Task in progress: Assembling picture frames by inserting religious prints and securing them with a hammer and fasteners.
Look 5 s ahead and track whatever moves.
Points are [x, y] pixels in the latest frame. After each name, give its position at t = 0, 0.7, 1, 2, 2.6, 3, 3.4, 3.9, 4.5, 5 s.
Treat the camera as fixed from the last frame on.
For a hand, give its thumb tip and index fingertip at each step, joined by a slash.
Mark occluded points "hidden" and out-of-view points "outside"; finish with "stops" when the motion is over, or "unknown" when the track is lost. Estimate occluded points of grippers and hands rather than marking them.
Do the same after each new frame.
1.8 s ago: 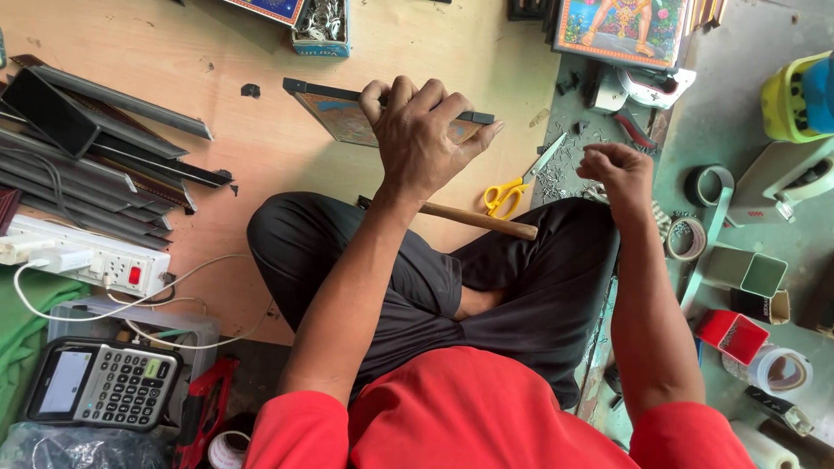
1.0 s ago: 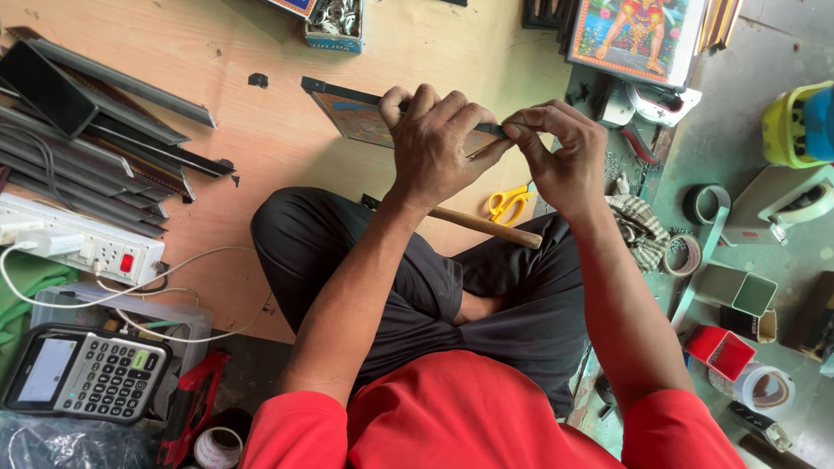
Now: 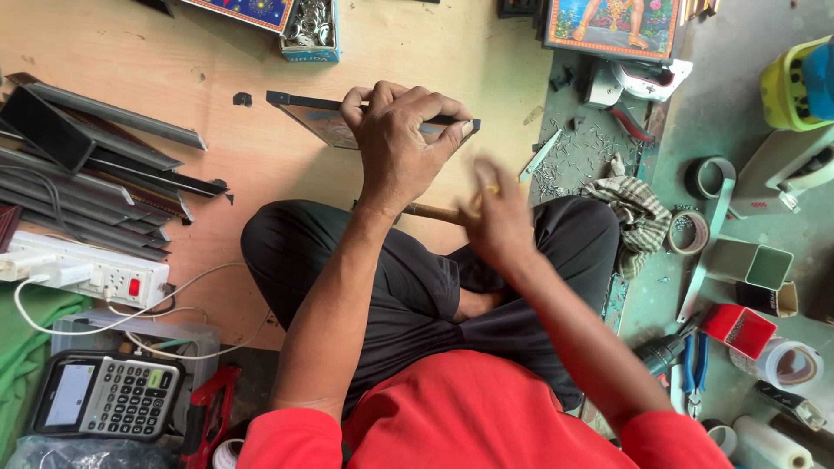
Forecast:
black-framed religious print: [358, 124] [359, 121] [353, 122] [364, 118] [472, 114] [469, 120] [465, 121] [472, 113] [470, 115] [468, 120]
wooden-handled hammer: [437, 214] [572, 152] [537, 147] [471, 237] [464, 249] [464, 249] [464, 249] [464, 249] [464, 249] [471, 238]
left hand: [472, 126]/[461, 120] [476, 123]/[463, 120] [473, 120]/[461, 118] [464, 130]/[462, 99] [374, 133]/[370, 116] [378, 132]/[374, 119] [374, 129]/[370, 117] [365, 126]/[369, 114] [375, 128]/[373, 122] [379, 129]/[377, 126]
right hand: [459, 209]/[472, 157] [582, 204]/[592, 165] [576, 196]/[579, 161] [492, 252]/[485, 232] [543, 171]/[545, 166] [569, 154]/[573, 151] [551, 132]/[550, 124] [376, 119]/[376, 113] [381, 136]/[364, 119] [473, 244]/[465, 223]

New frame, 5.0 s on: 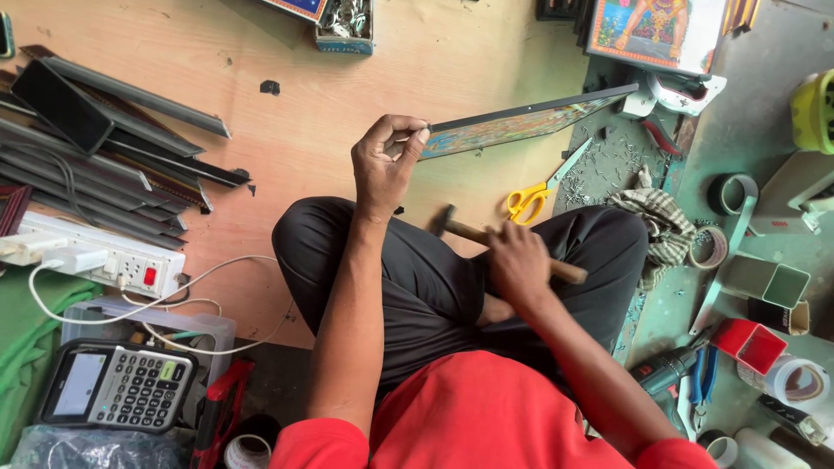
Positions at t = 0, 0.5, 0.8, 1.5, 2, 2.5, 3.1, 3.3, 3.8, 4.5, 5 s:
black-framed religious print: [519, 126] [521, 123] [525, 118] [524, 128] [427, 126] [390, 109] [388, 115] [390, 114] [389, 113] [386, 114] [383, 115]
wooden-handled hammer: [495, 242] [509, 143] [516, 136] [511, 207] [504, 227] stops
small black corner piece: hidden hidden hidden hidden hidden [593, 135] [496, 138] stops
left hand: [425, 130]/[424, 127] [426, 129]/[424, 127] [426, 129]/[421, 116] [440, 134]/[432, 104] [392, 105]/[400, 93] [509, 163]/[483, 123] [515, 155]/[486, 129] [510, 157]/[487, 130] [507, 167]/[494, 130] [520, 163]/[495, 122] [512, 153]/[492, 135]
right hand: [499, 249]/[491, 227] [531, 178]/[533, 134] [542, 171]/[546, 130] [527, 224]/[511, 193] [624, 137]/[617, 122] [597, 128]/[601, 124] [518, 151]/[505, 130] [517, 150]/[506, 124] [583, 135]/[593, 126] [603, 133]/[604, 122] [566, 113]/[568, 115]

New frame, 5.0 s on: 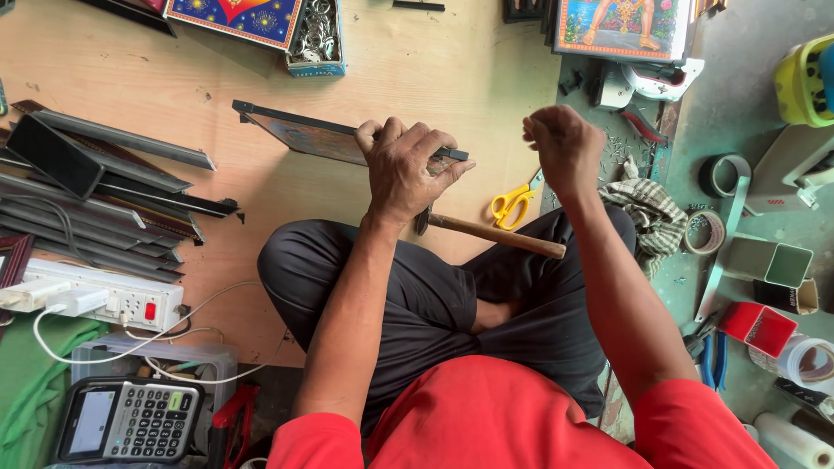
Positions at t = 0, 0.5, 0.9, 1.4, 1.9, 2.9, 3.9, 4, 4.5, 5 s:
wooden-handled hammer: [489, 233] [489, 233] [489, 233] [489, 233] [489, 233] [489, 233] [487, 232] [511, 228] [543, 166] [525, 170]
left hand: [474, 163]/[452, 149] [473, 166]/[452, 156] [471, 166]/[452, 157] [473, 167]/[452, 156] [475, 167]/[454, 157] [470, 156]/[451, 144] [463, 151]/[454, 147] [459, 149]/[453, 144] [457, 144]/[451, 140] [458, 149]/[452, 132]
right hand: [533, 116]/[536, 118] [583, 126]/[588, 130] [565, 141]/[582, 134] [552, 179]/[562, 164] [589, 144]/[591, 141] [466, 150]/[464, 139] [488, 244]/[481, 211] [519, 236]/[514, 214] [572, 204]/[576, 169] [563, 204]/[555, 173]

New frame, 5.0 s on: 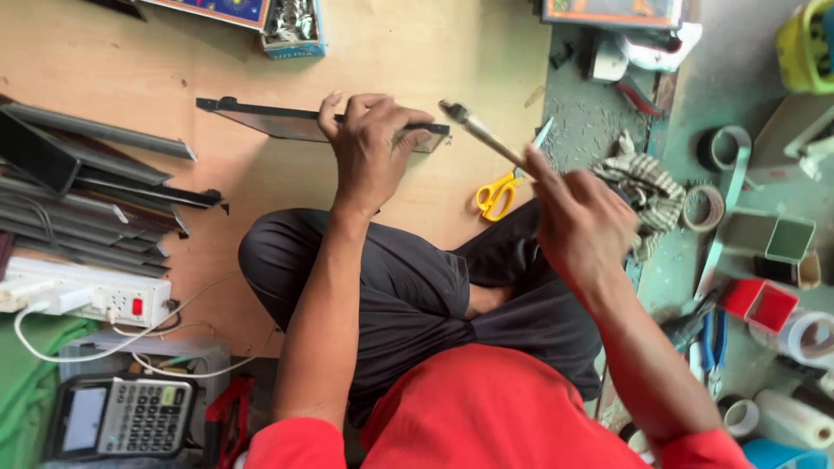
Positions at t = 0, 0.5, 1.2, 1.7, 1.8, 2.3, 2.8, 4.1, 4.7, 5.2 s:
black-framed religious print: [313, 125] [309, 124] [433, 109] [431, 118] [439, 118] [433, 119] [466, 106] [454, 115] [453, 118] [444, 117]
wooden-handled hammer: [502, 149] [489, 182] [481, 227] [481, 227] [481, 227] [481, 227] [481, 227] [444, 134] [471, 139] [477, 234]
left hand: [433, 130]/[426, 112] [423, 127]/[421, 114] [343, 114]/[334, 108] [357, 120]/[355, 113] [365, 127]/[366, 116] [371, 133]/[367, 121] [381, 129]/[376, 123] [376, 128]/[372, 128] [375, 132]/[374, 130] [374, 134]/[314, 79]
right hand: [541, 182]/[531, 151] [527, 222]/[508, 188] [548, 150]/[553, 139] [597, 111]/[595, 113] [588, 94]/[588, 100] [381, 121]/[380, 112] [369, 134]/[360, 126] [503, 169]/[477, 132] [520, 175]/[503, 133] [478, 233]/[469, 215]

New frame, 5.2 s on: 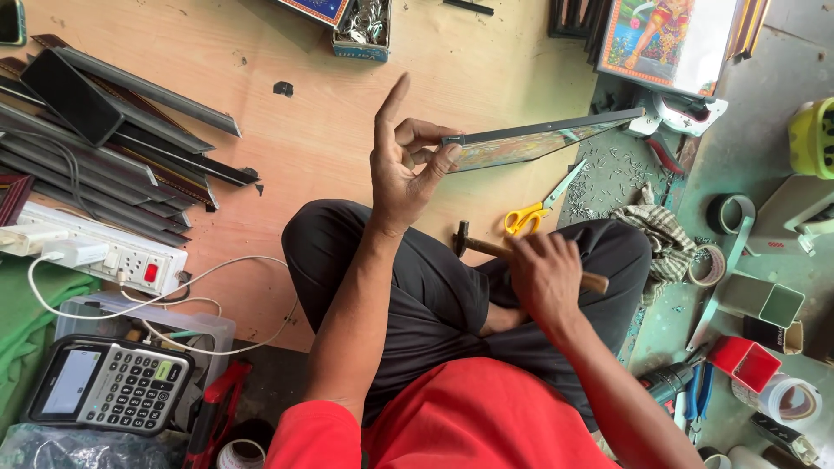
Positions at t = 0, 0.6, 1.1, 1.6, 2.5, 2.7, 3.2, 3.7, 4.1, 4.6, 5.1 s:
black-framed religious print: [528, 142] [556, 137] [532, 141] [550, 133] [538, 148] [540, 146] [551, 134] [537, 145] [462, 130] [445, 103] [419, 105]
wooden-handled hammer: [519, 257] [501, 252] [501, 252] [501, 252] [540, 256] [609, 215] [571, 167] [516, 175] [495, 241] [471, 235] [471, 235]
left hand: [456, 144]/[411, 81] [460, 144]/[396, 75] [456, 148]/[456, 134] [452, 143]/[455, 131] [456, 144]/[456, 142] [456, 144]/[458, 141] [458, 141]/[455, 138] [453, 143]/[398, 79] [404, 66]/[396, 32] [540, 167]/[503, 112] [534, 152]/[502, 121]
right hand: [515, 256]/[511, 237] [459, 147]/[456, 142] [466, 134]/[471, 130] [457, 137]/[454, 125] [547, 264]/[541, 247] [610, 249]/[623, 202] [614, 205]/[622, 163] [565, 217]/[551, 175] [505, 243]/[504, 233] [590, 118]/[597, 106] [566, 129]/[590, 122]

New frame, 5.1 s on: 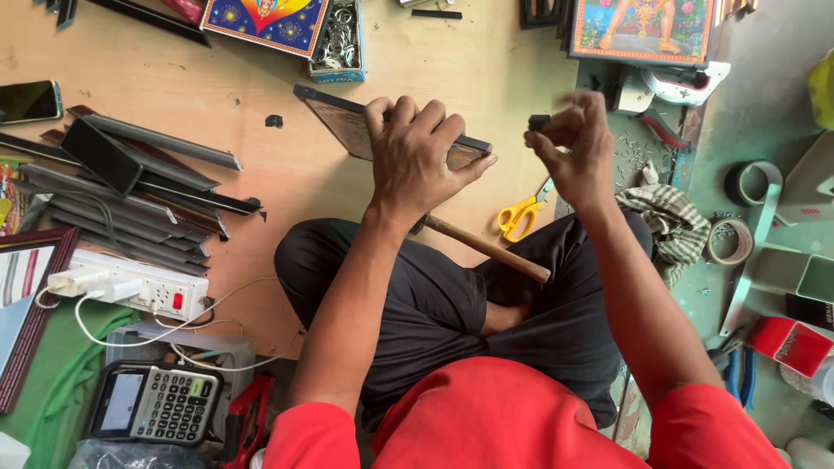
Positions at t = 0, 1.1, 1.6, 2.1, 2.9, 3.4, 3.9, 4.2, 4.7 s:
wooden-handled hammer: [480, 245] [480, 245] [480, 245] [480, 245] [480, 245] [480, 245] [480, 245] [480, 245] [620, 190]
small black corner piece: [538, 122] [476, 154] [478, 151] [486, 142] [485, 139] [479, 138] [477, 135] [489, 138] [489, 134]
left hand: [493, 160]/[455, 134] [502, 177]/[458, 146] [482, 156]/[477, 142] [492, 151]/[479, 134] [503, 146]/[469, 135] [495, 146]/[472, 129] [486, 137]/[476, 130] [491, 139]/[480, 134] [487, 132]/[480, 129]
right hand: [532, 131]/[556, 120] [569, 127]/[581, 109] [573, 177]/[578, 171] [568, 171]/[570, 164] [534, 121]/[536, 120] [488, 133]/[492, 129] [495, 150]/[485, 129] [486, 224]/[486, 183] [615, 227]/[614, 208]

